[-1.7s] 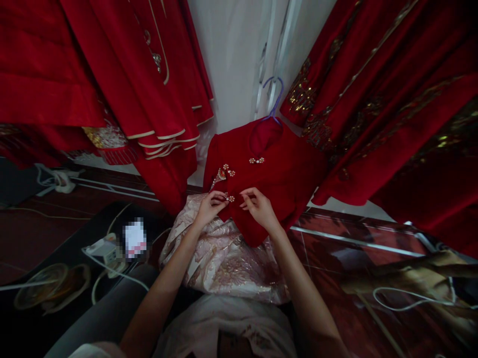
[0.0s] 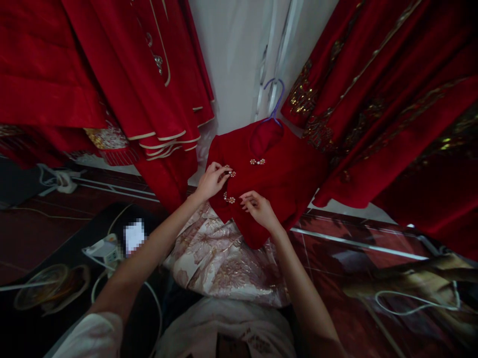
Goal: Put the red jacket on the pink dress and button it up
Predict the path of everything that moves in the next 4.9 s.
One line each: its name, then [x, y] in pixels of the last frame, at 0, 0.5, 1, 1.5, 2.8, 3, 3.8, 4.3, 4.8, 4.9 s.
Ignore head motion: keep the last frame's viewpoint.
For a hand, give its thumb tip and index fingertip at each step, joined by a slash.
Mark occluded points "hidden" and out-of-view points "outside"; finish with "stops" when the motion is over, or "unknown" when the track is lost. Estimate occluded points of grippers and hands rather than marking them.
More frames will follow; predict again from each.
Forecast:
red jacket with gold buttons: [261, 180] [262, 180] [263, 179] [267, 178] [261, 181] [261, 182] [261, 183] [263, 182] [270, 144] [270, 144]
left hand: [229, 176]/[231, 170] [233, 172]/[232, 170] [250, 166]/[252, 159] [263, 162]/[260, 160] [251, 156]/[250, 152] [241, 163]/[250, 164] [243, 170]/[244, 168] [252, 167]/[252, 165] [243, 143]/[239, 136] [245, 143]/[239, 132]
right hand: [244, 200]/[241, 199] [246, 200]/[243, 199] [250, 199]/[247, 197] [263, 193]/[260, 191] [273, 133]/[287, 138] [271, 143]/[285, 136] [271, 150]/[280, 140] [272, 148]/[288, 140] [294, 146]/[313, 149] [295, 145]/[312, 148]

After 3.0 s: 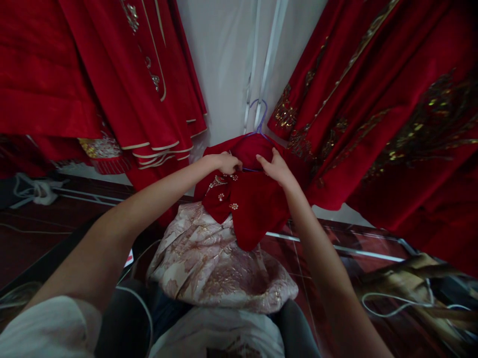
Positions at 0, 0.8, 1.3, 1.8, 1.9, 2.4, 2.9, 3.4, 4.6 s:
red jacket with gold buttons: [249, 190] [249, 190] [251, 190] [257, 155] [257, 155] [258, 159] [256, 166] [295, 206] hidden
pink brocade dress: [218, 261] [218, 261] [218, 261] [218, 261] [218, 261] [218, 261] [232, 237] [231, 234] [229, 242]
left hand: [231, 172]/[240, 173] [233, 178]/[233, 177] [241, 176]/[241, 174] [233, 154]/[229, 147] [235, 154]/[230, 144] [238, 148]/[225, 145] [223, 141]/[221, 157] [209, 141]/[204, 154] [228, 184]/[226, 187]
right hand: [257, 154]/[270, 148] [257, 160]/[266, 151] [258, 159]/[273, 152] [278, 157]/[295, 160] [279, 156]/[294, 159] [280, 155]/[294, 163] [290, 150]/[296, 169] [287, 150]/[293, 167] unknown

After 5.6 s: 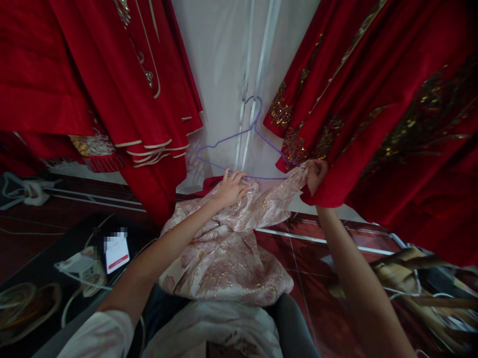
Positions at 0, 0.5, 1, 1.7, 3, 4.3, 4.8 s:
red jacket with gold buttons: [211, 184] [211, 184] [211, 184] [211, 184] [211, 184] [191, 201] [191, 197]
pink brocade dress: [230, 240] [228, 240] [225, 237] [226, 234] stops
left hand: [250, 189]/[249, 190] [240, 184]/[234, 184] [200, 170]/[199, 171] [216, 152]/[217, 152] [190, 168]/[190, 169] [211, 190]/[204, 195] [201, 177]/[204, 172]
right hand: [307, 159]/[301, 161] [289, 152]/[290, 156] [294, 149]/[295, 152] [295, 147]/[298, 152] [294, 143]/[300, 149] stops

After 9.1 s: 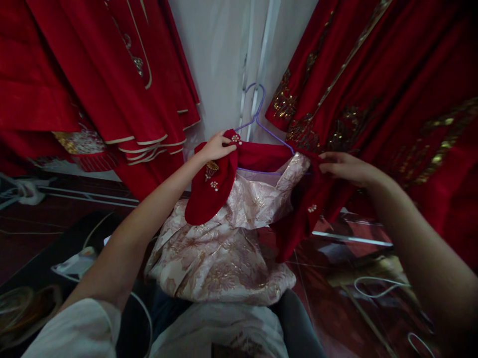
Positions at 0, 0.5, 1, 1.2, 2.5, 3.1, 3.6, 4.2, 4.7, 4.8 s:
red jacket with gold buttons: [250, 161] [252, 175] [250, 174] [251, 174] [249, 178] [250, 175] [250, 176] [252, 182] stops
left hand: [235, 147]/[230, 153] [229, 149]/[232, 153] [236, 185]/[234, 184] [237, 181]/[230, 173] [237, 181]/[236, 171] [239, 171]/[241, 171] [241, 173]/[242, 170] [228, 169]/[236, 185] [228, 189]/[226, 186] [222, 182]/[218, 179]
right hand: [320, 166]/[318, 161] [250, 169]/[249, 164] [245, 176]/[247, 168] [242, 175]/[247, 167] [242, 168]/[246, 166] [242, 168]/[243, 162] [244, 184]/[249, 165] [262, 192]/[257, 185] [227, 199]/[234, 191] [230, 199]/[236, 192]

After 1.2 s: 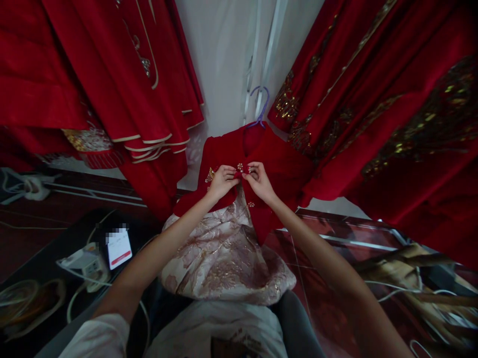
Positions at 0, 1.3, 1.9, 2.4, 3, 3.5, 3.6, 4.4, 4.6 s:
left hand: [239, 181]/[232, 173] [239, 181]/[238, 171] [242, 171]/[243, 171] [243, 173]/[244, 170] [230, 169]/[238, 185] [230, 189]/[228, 186] [224, 182]/[221, 179] [222, 184]/[217, 187] [219, 186]/[214, 177]
right hand: [244, 175]/[249, 167] [244, 168]/[248, 166] [244, 168]/[245, 162] [246, 184]/[251, 166] [263, 192]/[259, 185] [229, 198]/[236, 191] [231, 199]/[238, 192] [226, 176]/[231, 169] [221, 183]/[225, 176]

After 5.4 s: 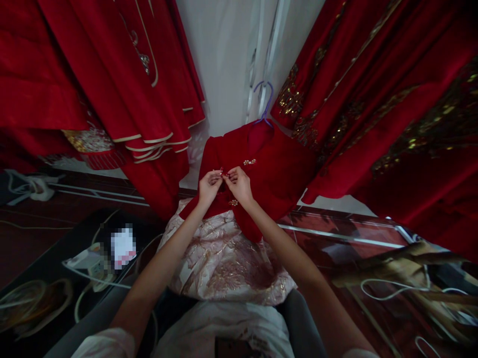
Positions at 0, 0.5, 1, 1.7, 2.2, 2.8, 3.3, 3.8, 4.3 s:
left hand: [222, 179]/[221, 174] [222, 176]/[222, 174] [217, 181]/[216, 180] [231, 202]/[230, 198] [227, 204]/[226, 198] [227, 203]/[227, 198] [227, 203]/[228, 199] [227, 204]/[223, 196] [228, 202]/[228, 200]
right hand: [225, 176]/[229, 175] [227, 173]/[228, 174] [232, 181]/[228, 179] [239, 204]/[240, 202] [230, 200]/[233, 200] [234, 199]/[235, 199] [233, 199]/[233, 199] [244, 192]/[242, 191] [252, 189]/[251, 188]

